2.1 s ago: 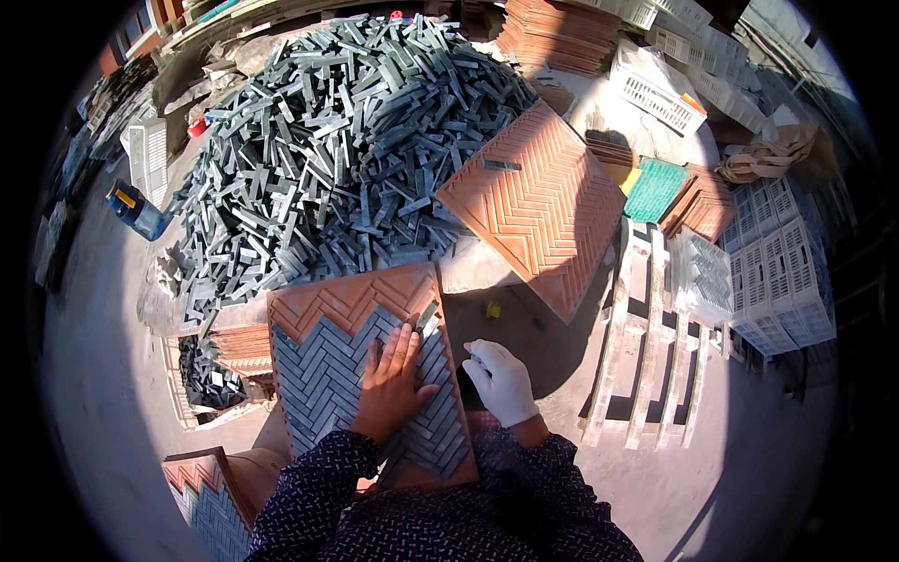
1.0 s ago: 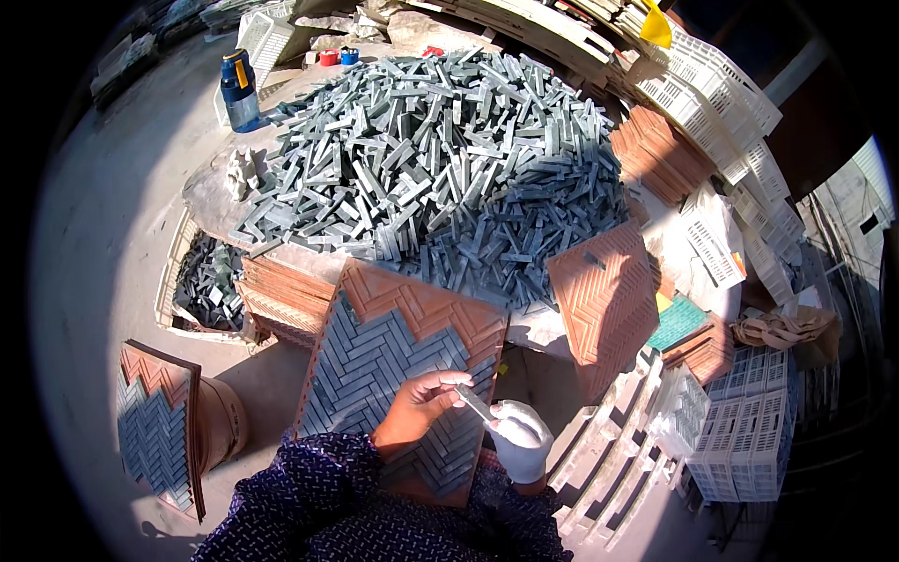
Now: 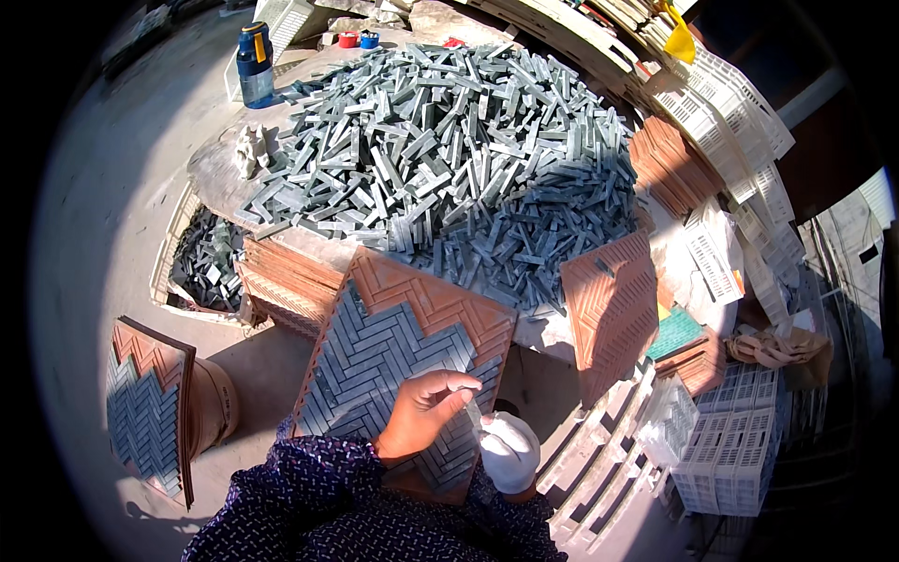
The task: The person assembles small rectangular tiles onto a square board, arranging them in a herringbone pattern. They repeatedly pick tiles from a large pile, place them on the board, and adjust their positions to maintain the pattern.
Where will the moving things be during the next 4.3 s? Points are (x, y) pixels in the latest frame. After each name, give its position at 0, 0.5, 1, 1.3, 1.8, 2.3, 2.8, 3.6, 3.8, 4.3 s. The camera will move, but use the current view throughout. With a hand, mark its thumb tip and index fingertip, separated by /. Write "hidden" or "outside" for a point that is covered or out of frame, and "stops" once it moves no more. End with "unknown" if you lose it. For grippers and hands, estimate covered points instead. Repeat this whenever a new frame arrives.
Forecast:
terracotta board filled with grey herringbone tiles: (403, 374) (403, 374) (403, 374) (403, 374) (403, 374) (403, 374) (403, 374) (403, 374) (404, 378) (378, 388)
grey rectangular tile: (473, 412) (483, 410) (478, 410) (481, 409) (473, 401) (506, 357) (485, 358) (486, 356) (486, 356) hidden
left hand: (470, 397)/(477, 381) (465, 400)/(479, 400) (459, 394)/(475, 404) (461, 398)/(475, 406) (456, 409)/(468, 392) (442, 403)/(449, 389) (407, 403)/(410, 399) (275, 386)/(280, 375) (279, 416)/(286, 410) (218, 431)/(259, 408)
right hand: (480, 435)/(486, 423) (509, 406)/(506, 402) (498, 410)/(502, 397) (503, 407)/(507, 394) (492, 407)/(494, 390) (525, 349)/(526, 346) (499, 347)/(509, 342) (509, 381)/(512, 370) (480, 425)/(478, 413) (486, 430)/(464, 424)

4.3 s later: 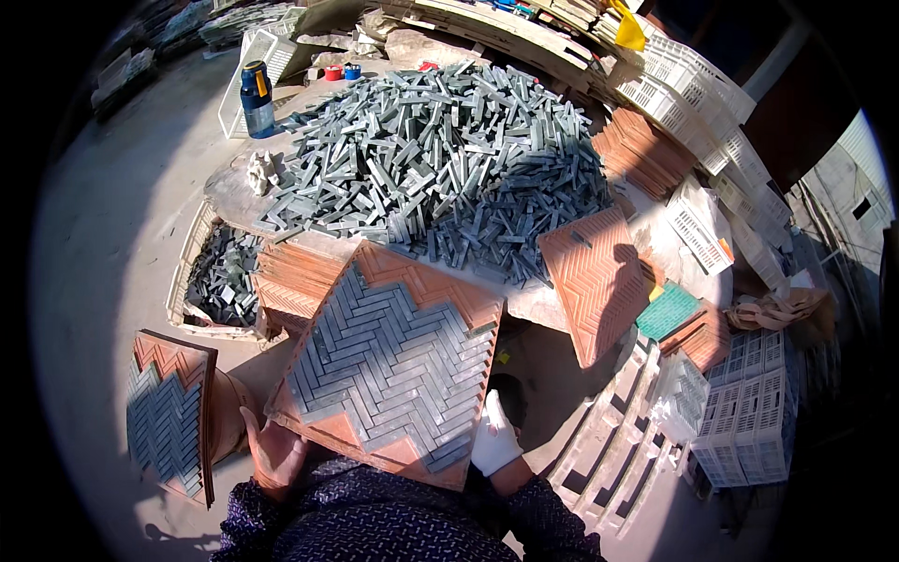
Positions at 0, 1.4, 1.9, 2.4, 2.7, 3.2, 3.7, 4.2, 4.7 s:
terracotta board filled with grey herringbone tiles: (391, 362) (180, 419) (176, 413) (180, 419) (181, 417) (180, 414) (172, 401) (159, 395) (170, 400)
left hand: (243, 407)/(282, 385) (178, 496)/(183, 477) (180, 495)/(174, 480) (164, 483)/(182, 490) (166, 481)/(180, 496) (149, 457)/(155, 468) (214, 368)/(207, 359) (205, 369)/(197, 347) (327, 384)/(327, 361)
right hand: (494, 401)/(473, 399) (458, 372)/(431, 384) (463, 375)/(437, 386) (460, 379)/(433, 388) (461, 383)/(432, 390) (460, 384)/(430, 390) (468, 393)/(441, 395) (576, 337)/(552, 318) (563, 373)/(565, 356)

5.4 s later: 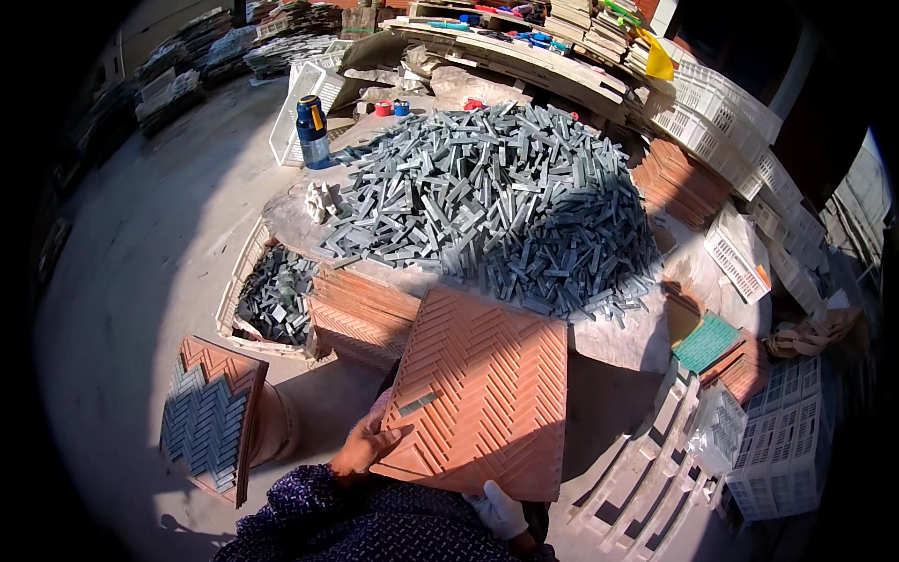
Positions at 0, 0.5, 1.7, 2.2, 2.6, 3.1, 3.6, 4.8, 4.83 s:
terracotta herringbone-grooved board: (478, 393) (469, 376) (475, 382) stops
left hand: (406, 431)/(407, 396) (394, 420)/(392, 388) (427, 190)/(408, 168) (448, 205)/(433, 178) (446, 196)/(429, 167) (451, 224)/(434, 189) (460, 236)/(456, 205) (490, 268)/(483, 242) (487, 267)/(479, 242)
right hand: (488, 481)/(482, 462) (514, 493)/(486, 495) (608, 227)/(633, 230) (542, 222)/(570, 203) (563, 218)/(594, 197) (536, 226)/(568, 197) (514, 231)/(524, 212) (508, 267)/(532, 240) (507, 262)/(532, 235)

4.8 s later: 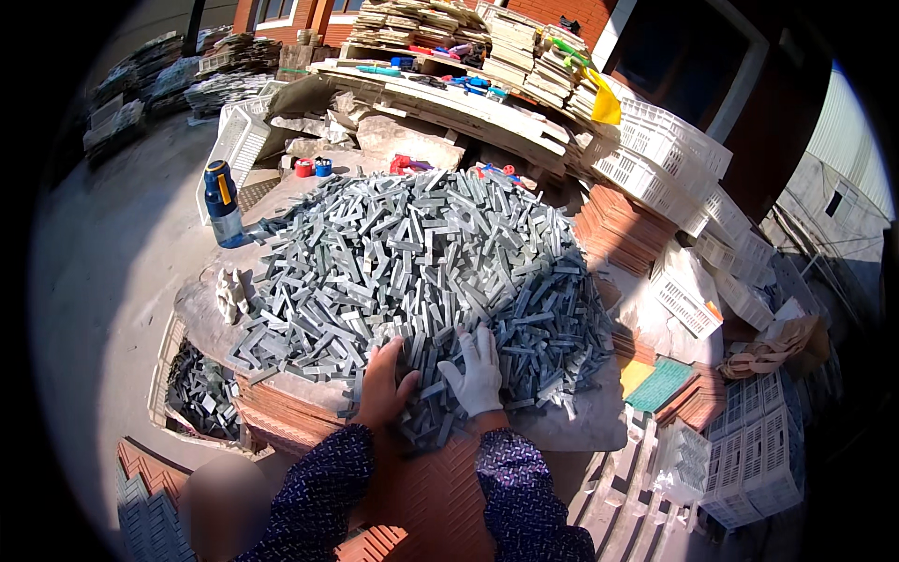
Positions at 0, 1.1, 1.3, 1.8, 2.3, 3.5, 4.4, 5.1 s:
grey rectangular tile: hidden hidden hidden hidden hidden (380, 557) (350, 535) (364, 548)
grey rectangular tile: hidden hidden hidden hidden hidden (433, 508) (427, 513) (459, 553)
left hand: (417, 373)/(405, 344) (409, 373)/(401, 350) (417, 394)/(416, 367) (415, 472)/(419, 464) (392, 512)/(394, 507) (391, 556)/(396, 548) (345, 545)/(340, 529) (351, 557)/(352, 541)
right hand: (440, 363)/(465, 330) (451, 367)/(473, 346) (432, 389)/(444, 373) (439, 461)/(448, 447) (399, 453)/(417, 428) (443, 438)/(445, 426) (436, 517)/(440, 506) outside/(474, 548)

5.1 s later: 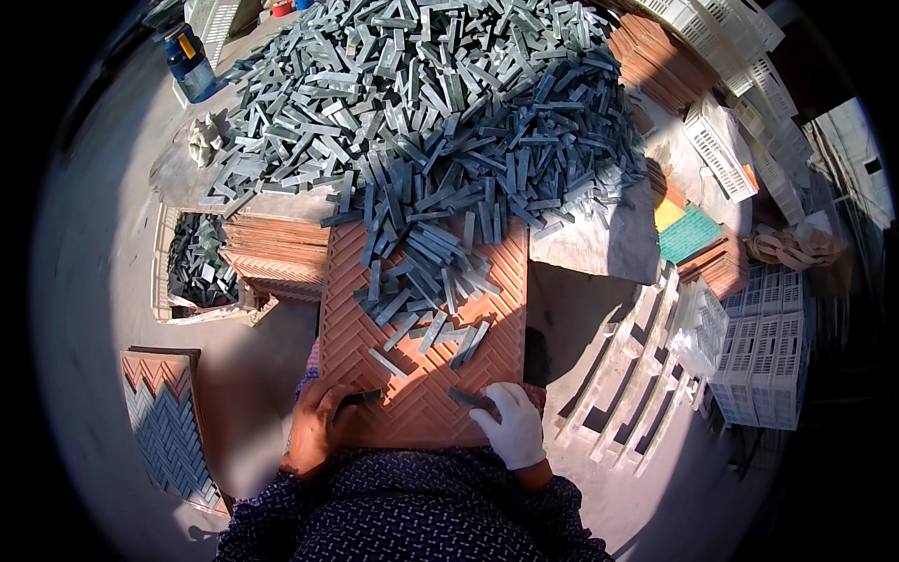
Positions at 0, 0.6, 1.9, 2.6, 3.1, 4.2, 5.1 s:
grey rectangular tile: (361, 398) (390, 373) (365, 397) (361, 398) (358, 399) (400, 403) (445, 416)
grey rectangular tile: (471, 399) (468, 398) (468, 398) (468, 398) (491, 401) (502, 391) (505, 390)
grey rectangular tile: hidden hidden (474, 351) (474, 351) (474, 351) (474, 351) (520, 368)
left hand: (349, 410)/(348, 389) (388, 376)/(399, 354) (397, 271)/(409, 253) (399, 404)/(404, 393) (340, 413)/(337, 390) (376, 416)/(376, 401) (422, 431)/(424, 413)
right hand: (476, 411)/(489, 392) (455, 369)/(480, 332) (459, 217)/(474, 202) (490, 371)/(495, 359) (489, 410)/(494, 400) (501, 401)/(505, 396) (514, 382)/(522, 373)

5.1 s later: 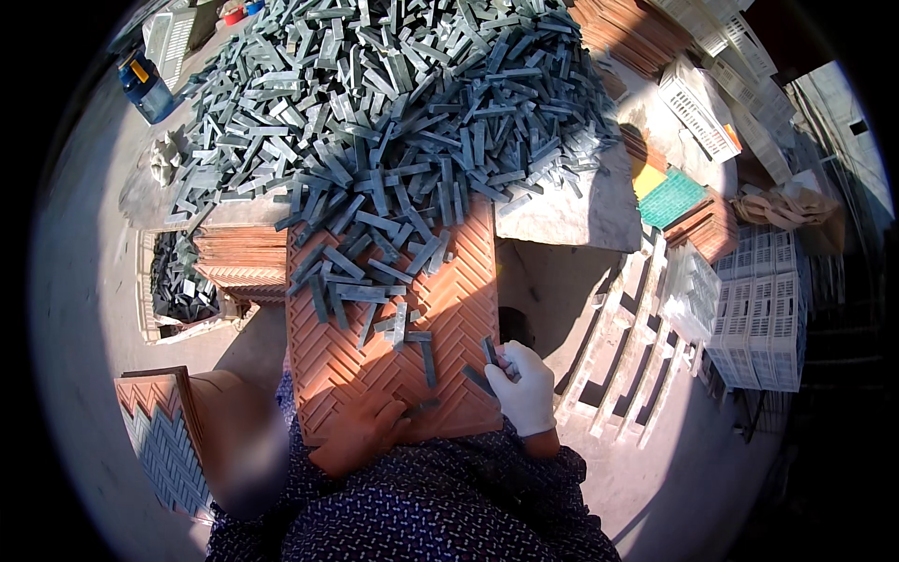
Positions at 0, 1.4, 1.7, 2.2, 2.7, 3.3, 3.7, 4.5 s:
grey rectangular tile: (420, 409) (454, 375) stops
grey rectangular tile: (490, 353) (491, 368) (482, 369) hidden hidden (477, 368) hidden hidden
grey rectangular tile: (428, 364) (428, 364) (428, 364) (434, 348) (429, 364) (490, 358) (478, 348) hidden
grey rectangular tile: (400, 325) (400, 325) (400, 325) (400, 325) (400, 325) (401, 325) (440, 362) (438, 373)
left hand: (403, 425)/(402, 407) (441, 398)/(435, 382) (393, 378)/(387, 373) (422, 366)/(407, 357) (425, 379)/(418, 361) (398, 337)/(393, 314) (426, 380)/(428, 364) (432, 384)/(430, 366)
right hand: (492, 366)/(499, 356) (487, 381)/(496, 374) (485, 381)/(488, 370) (475, 360)/(480, 347) (446, 362)/(442, 350) (489, 370)/(498, 360) (482, 361)/(488, 351) (454, 358)/(451, 348)

